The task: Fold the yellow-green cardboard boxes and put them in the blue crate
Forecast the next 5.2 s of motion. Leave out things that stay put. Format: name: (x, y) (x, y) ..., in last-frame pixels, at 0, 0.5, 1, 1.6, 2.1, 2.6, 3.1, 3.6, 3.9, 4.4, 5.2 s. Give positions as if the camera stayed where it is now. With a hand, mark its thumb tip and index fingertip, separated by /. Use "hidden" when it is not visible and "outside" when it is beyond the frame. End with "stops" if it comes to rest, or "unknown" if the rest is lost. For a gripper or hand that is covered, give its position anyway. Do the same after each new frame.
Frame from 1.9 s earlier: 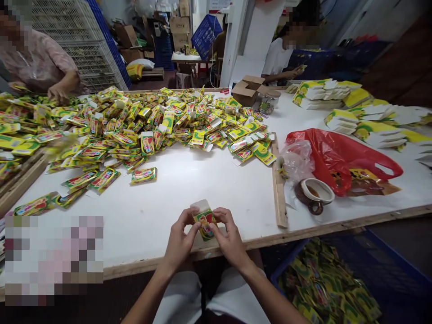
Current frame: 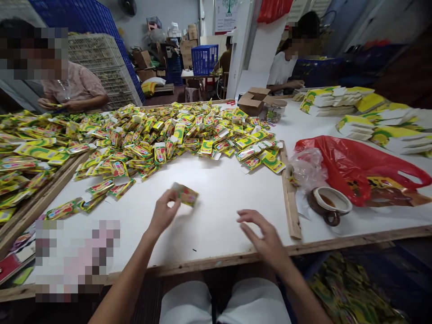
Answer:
yellow-green cardboard box: (184, 194) (215, 238) (216, 240) (216, 238) (288, 258) hidden hidden hidden hidden hidden hidden
yellow-green cardboard box: (149, 172) (149, 172) (149, 172) (149, 172) (149, 172) (144, 174) (208, 227) (209, 240) (209, 241) (209, 241) hidden
left hand: (180, 199)/(179, 200) (208, 228)/(210, 226) (211, 225)/(212, 223) (210, 223)/(211, 224) (176, 199)/(174, 193) (148, 172)/(145, 175) (206, 235)/(200, 214) (205, 228)/(205, 225) (207, 227)/(208, 226) (206, 228)/(208, 227) (144, 174)/(141, 176)
right hand: (243, 224)/(239, 223) (219, 223)/(217, 223) (216, 222)/(214, 223) (216, 221)/(215, 224) (280, 237)/(278, 238) (264, 238)/(260, 241) (216, 225)/(214, 211) (213, 223)/(208, 221) (212, 225)/(208, 225) (209, 225)/(206, 226) (261, 231)/(259, 238)

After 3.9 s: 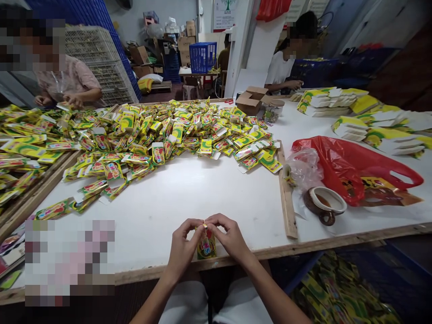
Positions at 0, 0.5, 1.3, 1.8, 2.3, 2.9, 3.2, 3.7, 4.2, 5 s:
yellow-green cardboard box: hidden hidden (140, 174) (209, 237) (213, 241) (213, 242) (296, 261) hidden hidden hidden
yellow-green cardboard box: hidden hidden hidden (159, 173) (159, 173) (159, 173) (159, 173) (205, 212) (213, 240) (211, 245)
left hand: (204, 228)/(206, 227) (203, 229)/(205, 228) (140, 174)/(137, 176) (205, 234)/(206, 222) (209, 226)/(209, 221) (210, 229)/(213, 227) (171, 187)/(160, 183) (204, 217)/(205, 210) (213, 234)/(214, 223) (211, 227)/(214, 226)
right hand: (209, 226)/(205, 226) (207, 226)/(204, 227) (259, 232)/(257, 239) (212, 227)/(210, 218) (215, 224)/(213, 223) (213, 225)/(210, 227) (287, 242)/(285, 237) (219, 226)/(223, 210) (223, 228)/(225, 217) (216, 227)/(214, 226)

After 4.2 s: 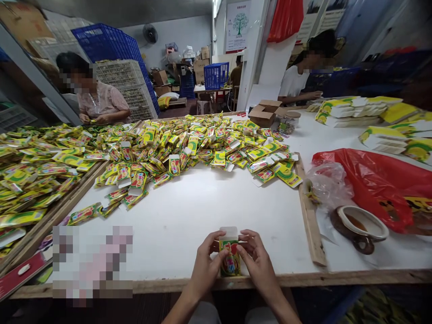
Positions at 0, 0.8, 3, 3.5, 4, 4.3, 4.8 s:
yellow-green cardboard box: hidden hidden (179, 210) (224, 257) stops
left hand: (228, 249)/(229, 237) (227, 242)/(230, 241) (171, 197)/(172, 193) (221, 243)/(222, 242) (220, 242)/(221, 241) (219, 238)/(220, 236) (217, 247)/(223, 243)
right hand: (238, 244)/(240, 232) (232, 242)/(229, 241) (295, 241)/(295, 225) (232, 242)/(229, 239) (225, 241)/(222, 243) (223, 236)/(221, 239) (227, 244)/(225, 246)

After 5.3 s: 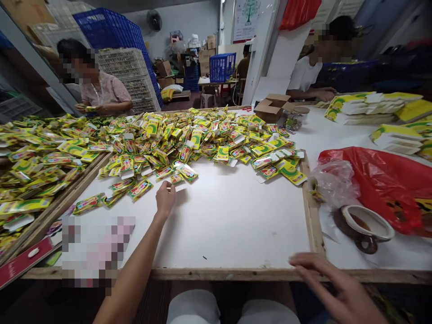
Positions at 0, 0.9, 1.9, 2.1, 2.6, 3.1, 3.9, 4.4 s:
yellow-green cardboard box: (177, 180) (222, 245) (234, 246) (341, 321) hidden hidden hidden hidden
yellow-green cardboard box: (186, 172) (186, 172) (186, 172) (186, 172) (228, 233) (233, 248) (230, 249) (229, 250)
left hand: (175, 187)/(176, 187) (214, 232)/(215, 228) (214, 226)/(214, 214) (200, 186)/(201, 178) (215, 234)/(227, 222) (224, 236)/(217, 219) (222, 237)/(222, 229) (224, 235)/(225, 234)

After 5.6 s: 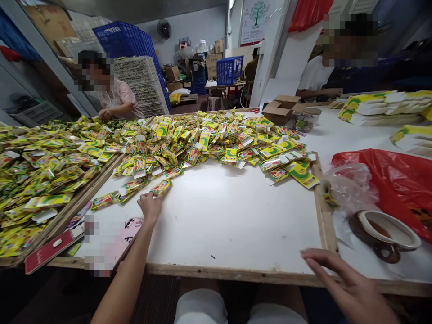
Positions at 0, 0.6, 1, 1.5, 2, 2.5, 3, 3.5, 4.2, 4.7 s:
yellow-green cardboard box: (161, 188) (233, 242) (234, 247) (235, 247) (235, 245) (235, 245) (328, 292) hidden hidden hidden
yellow-green cardboard box: (173, 172) (173, 172) (173, 172) (173, 172) (173, 172) (173, 172) (173, 172) (190, 182) (237, 245) (243, 247)
left hand: (161, 197)/(161, 196) (225, 232)/(224, 227) (227, 236)/(230, 233) (229, 232)/(230, 232) (228, 226)/(229, 228) (228, 228)/(229, 230) (207, 205)/(204, 194) (186, 191)/(189, 186) (231, 236)/(232, 232) (238, 233)/(238, 233)
right hand: (295, 258)/(293, 254) (236, 234)/(236, 226) (239, 231)/(232, 228) (237, 230)/(234, 231) (235, 224)/(232, 229) (234, 226)/(233, 231) (308, 261)/(306, 266) (271, 256)/(265, 259) (239, 236)/(239, 227) (243, 232)/(239, 233)

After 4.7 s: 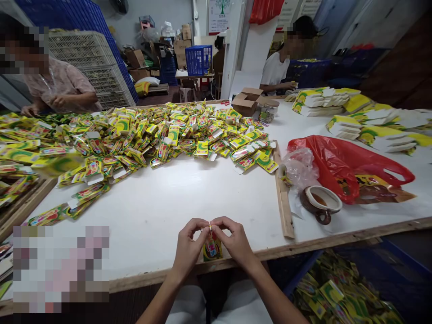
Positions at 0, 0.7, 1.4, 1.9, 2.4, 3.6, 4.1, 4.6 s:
yellow-green cardboard box: (211, 243) (241, 247) hidden hidden hidden hidden hidden hidden
yellow-green cardboard box: (246, 164) (246, 164) (246, 168) (210, 227) (209, 242) (274, 259) hidden hidden
bunch of yellow-green cardboard boxes: hidden hidden hidden hidden (244, 150) (244, 150) (246, 147) (207, 173)
left hand: (208, 228)/(210, 228) (200, 230)/(200, 220) (199, 229)/(202, 228) (210, 225)/(207, 209) (202, 226)/(203, 219) (200, 236)/(199, 226) unknown
right hand: (213, 226)/(210, 228) (243, 228)/(240, 235) (244, 176)/(241, 173) (218, 214)/(214, 212) (212, 224)/(209, 222) (257, 234)/(256, 238) (241, 137)/(247, 135) (215, 177)/(216, 164)

